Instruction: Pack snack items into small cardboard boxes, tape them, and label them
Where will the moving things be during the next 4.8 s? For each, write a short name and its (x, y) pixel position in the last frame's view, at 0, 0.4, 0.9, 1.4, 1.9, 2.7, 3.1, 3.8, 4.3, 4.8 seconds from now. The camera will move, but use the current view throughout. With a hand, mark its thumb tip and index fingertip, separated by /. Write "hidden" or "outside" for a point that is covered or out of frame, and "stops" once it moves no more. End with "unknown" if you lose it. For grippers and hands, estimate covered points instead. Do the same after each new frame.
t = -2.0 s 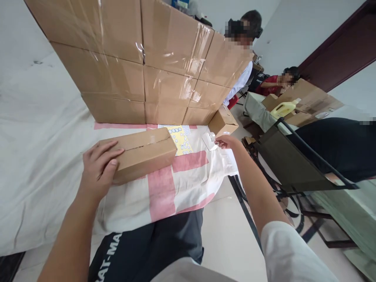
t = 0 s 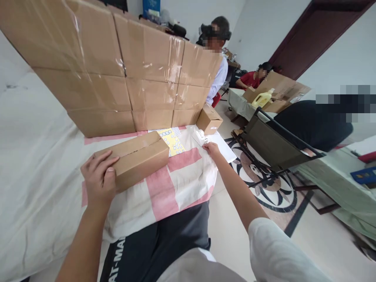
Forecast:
long brown cardboard box: (133, 160) (138, 164) (138, 164) (138, 164) (138, 164) (137, 158) (133, 158) (134, 158) (130, 151) (124, 149)
piece of clear tape: (204, 144) (188, 176) (177, 210) (171, 216) (151, 208) (119, 156) (119, 151) (120, 155) (107, 147) (107, 147)
left hand: (111, 168)/(118, 162) (155, 185)/(154, 178) (173, 208)/(172, 207) (170, 211)/(165, 209) (144, 208)/(143, 212) (120, 159)/(113, 162) (123, 156)/(114, 152) (125, 146)/(122, 148) (126, 166)/(130, 149) (176, 158)/(177, 159)
right hand: (204, 140)/(204, 143) (188, 176)/(202, 176) (177, 226)/(195, 209) (175, 237)/(189, 214) (160, 190)/(171, 184) (144, 148)/(143, 137) (144, 149)/(143, 138) (143, 148)/(143, 138) (175, 137)/(171, 137) (182, 149)/(175, 145)

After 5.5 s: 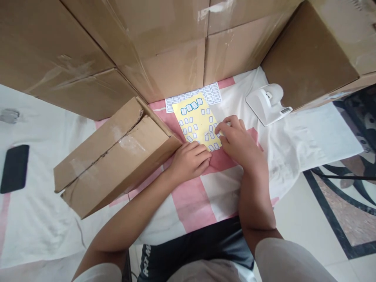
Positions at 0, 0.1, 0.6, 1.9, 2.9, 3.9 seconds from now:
long brown cardboard box: (115, 158) (115, 158) (115, 158) (115, 158) (132, 162) (128, 162)
yellow label sheet: (197, 122) (198, 122) (199, 122) (201, 119) (203, 127) (203, 127)
small blue-edged label sticker: hidden hidden hidden (226, 122) (176, 167) (177, 168)
left hand: (209, 157)/(209, 159) (209, 157)/(210, 159) (209, 156)/(211, 156) (210, 158)/(215, 150) (137, 184)/(143, 160) (139, 185)/(140, 160)
right hand: (226, 136)/(215, 134) (225, 135)/(215, 133) (227, 132)/(216, 133) (228, 126)/(225, 129) (179, 165)/(168, 135) (168, 191)/(163, 129)

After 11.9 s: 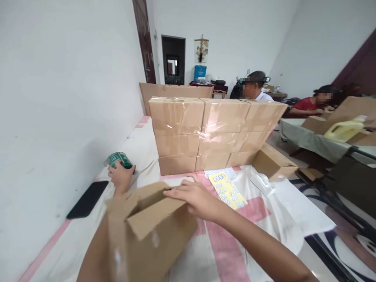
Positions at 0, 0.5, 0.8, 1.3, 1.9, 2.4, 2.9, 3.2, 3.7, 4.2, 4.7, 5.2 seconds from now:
long brown cardboard box: (152, 231) (200, 212) (207, 236) (205, 239) (208, 243) (214, 246) (210, 240) (213, 237) (218, 243) (206, 233) (203, 236) (203, 237)
green snack can: (119, 163) (120, 200) (205, 224) (219, 231) (228, 243) (231, 246) (231, 244) (231, 244) (231, 244) (216, 237) (218, 237) (215, 247)
left hand: (134, 161)/(123, 158) (80, 239)/(111, 200) (178, 281)/(165, 196) (200, 248)/(212, 241) (213, 266)/outside (205, 255)/(199, 260) unknown
right hand: (186, 198)/(161, 195) (227, 231)/(210, 224) (236, 251)/(217, 244) (237, 257)/(226, 250) (242, 265)/(237, 243) (240, 259)/(233, 231) (230, 236)/(238, 235) (246, 227)/(237, 233) (263, 270)/(243, 242) (246, 243)/(233, 239) (244, 249)/(225, 240) (244, 255)/(220, 248)

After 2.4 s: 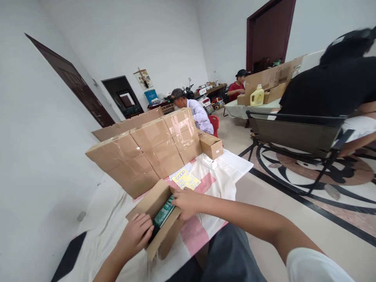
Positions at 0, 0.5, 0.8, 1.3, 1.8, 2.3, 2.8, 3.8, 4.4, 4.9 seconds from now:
long brown cardboard box: (159, 219) (160, 218) (160, 215) (158, 216) (155, 216) (156, 219) (156, 220) (167, 215) (165, 202) (164, 202)
green snack can: (164, 212) (164, 211) (164, 211) (164, 211) (162, 214) (166, 214) (164, 220) hidden hidden hidden
right hand: (178, 217)/(174, 204) (174, 208)/(183, 205) (180, 197)/(180, 204) (188, 214)/(180, 207) (189, 207)/(180, 209) (186, 211)/(175, 213) (185, 214)/(169, 219) (179, 205)/(184, 207) (180, 192)/(174, 190) (210, 158)/(211, 161)

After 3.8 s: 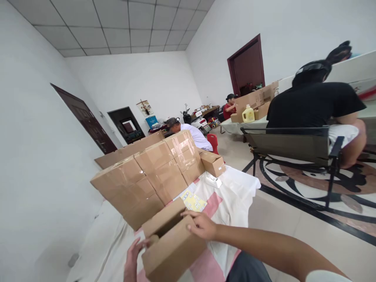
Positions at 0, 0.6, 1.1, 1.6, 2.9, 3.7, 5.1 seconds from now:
long brown cardboard box: (173, 243) (171, 228) (170, 228) (170, 230) (168, 224) (165, 241) (160, 243)
piece of clear tape: hidden hidden hidden hidden (207, 181) (187, 274) (147, 244)
right hand: (186, 230)/(191, 233) (185, 215)/(179, 213) (213, 175)/(214, 178) (208, 171)/(210, 172) (205, 183)/(210, 189) outside (177, 222)/(172, 211)

